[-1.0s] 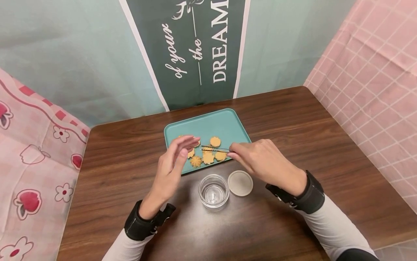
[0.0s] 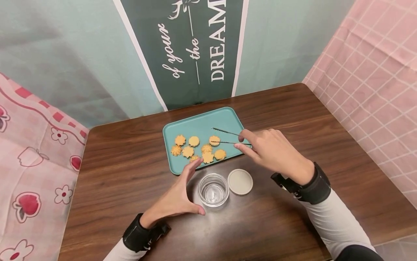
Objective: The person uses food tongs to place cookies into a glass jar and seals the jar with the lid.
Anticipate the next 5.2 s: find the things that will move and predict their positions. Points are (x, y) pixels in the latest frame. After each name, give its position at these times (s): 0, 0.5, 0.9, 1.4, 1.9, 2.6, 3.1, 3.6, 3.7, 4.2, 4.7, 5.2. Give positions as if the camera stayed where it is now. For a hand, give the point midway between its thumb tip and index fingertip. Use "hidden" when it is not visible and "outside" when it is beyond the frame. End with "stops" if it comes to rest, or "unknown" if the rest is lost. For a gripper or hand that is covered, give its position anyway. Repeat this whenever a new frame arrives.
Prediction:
metal food tongs: (231, 138) (235, 138) (234, 141) (233, 147) (233, 153) (232, 155) (232, 155) (232, 152) (231, 151) (232, 145) (231, 147) (228, 158)
clear glass jar: (213, 191) (213, 191) (213, 191) (212, 192) (211, 191) (209, 190) (208, 189) (207, 188) stops
yellow swirl cookie: (220, 154) (220, 154) (220, 154) (220, 154) (220, 154) (220, 154) (219, 154) (219, 152) (219, 151) (218, 143) (215, 146) (210, 157)
left hand: (206, 184) (214, 192) (215, 193) (219, 197) (218, 197) (216, 196) (215, 195) (215, 194) (214, 193) (213, 192) stops
right hand: (244, 145) (246, 144) (245, 147) (245, 153) (246, 159) (245, 161) (244, 161) (244, 159) (244, 158) (244, 152) (244, 153) (241, 166)

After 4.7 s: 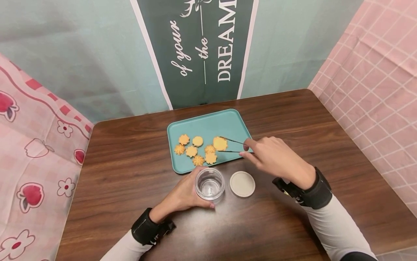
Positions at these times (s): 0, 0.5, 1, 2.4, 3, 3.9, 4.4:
metal food tongs: (237, 146) (234, 157) (231, 167) (229, 163) (231, 150) (229, 154) (226, 154)
yellow swirl cookie: (221, 144) (216, 155) (211, 168) (207, 185) stops
right hand: (249, 153) (247, 165) (245, 175) (243, 168) (243, 154) (238, 160) (239, 162)

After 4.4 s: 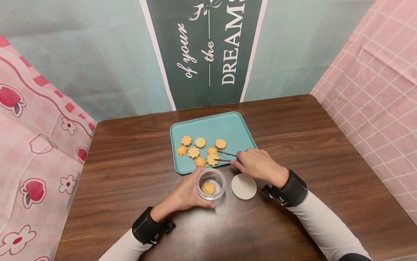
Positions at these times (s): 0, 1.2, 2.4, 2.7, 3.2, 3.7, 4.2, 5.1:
metal food tongs: (229, 157) (227, 160) (232, 148) (232, 148) (236, 148) (236, 156) (234, 167) (235, 153)
yellow swirl cookie: (212, 160) (211, 159) (216, 145) (216, 145) (218, 144) (217, 153) (214, 166) (216, 187)
right hand: (242, 165) (239, 168) (249, 158) (250, 158) (255, 160) (258, 166) (256, 175) (248, 163)

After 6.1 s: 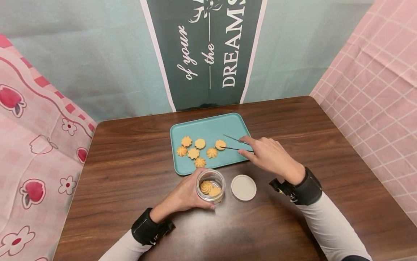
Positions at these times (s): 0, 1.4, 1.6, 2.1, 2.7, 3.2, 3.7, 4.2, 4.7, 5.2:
metal food tongs: (237, 144) (234, 148) (234, 147) (233, 149) (233, 149) (236, 143) (236, 143) (237, 148) (237, 157) (236, 166)
yellow swirl cookie: (220, 145) (220, 145) (220, 145) (219, 145) (220, 146) (221, 138) (221, 138) (220, 143) (219, 152) (217, 163)
right hand: (244, 148) (242, 150) (242, 150) (240, 152) (241, 153) (244, 149) (246, 149) (248, 155) (250, 164) (249, 174)

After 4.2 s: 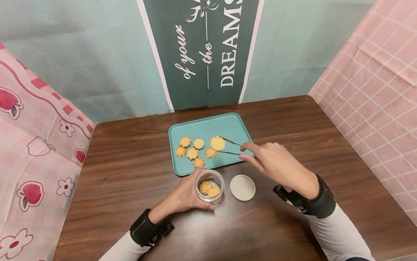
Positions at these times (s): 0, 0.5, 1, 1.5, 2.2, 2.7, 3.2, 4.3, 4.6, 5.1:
metal food tongs: (235, 149) (235, 157) (234, 166) (231, 176) (232, 175) (231, 167) (231, 154) (228, 152) (228, 153) (226, 155)
yellow swirl cookie: (218, 144) (217, 153) (215, 164) (211, 176) (211, 187) (213, 190) stops
right hand: (246, 155) (248, 164) (247, 174) (243, 183) (245, 184) (243, 172) (242, 159) (236, 156) (234, 157) (232, 159)

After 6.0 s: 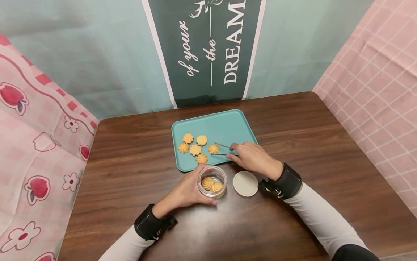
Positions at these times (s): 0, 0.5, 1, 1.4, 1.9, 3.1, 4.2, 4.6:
metal food tongs: (227, 151) (227, 151) (227, 151) (228, 149) (228, 146) (227, 144) (229, 148) (226, 165)
yellow swirl cookie: (214, 149) (214, 149) (214, 148) (214, 147) (214, 144) (212, 140) (210, 143) (207, 162)
right hand: (233, 154) (233, 155) (234, 157) (235, 156) (236, 152) (237, 150) (239, 155) (240, 171)

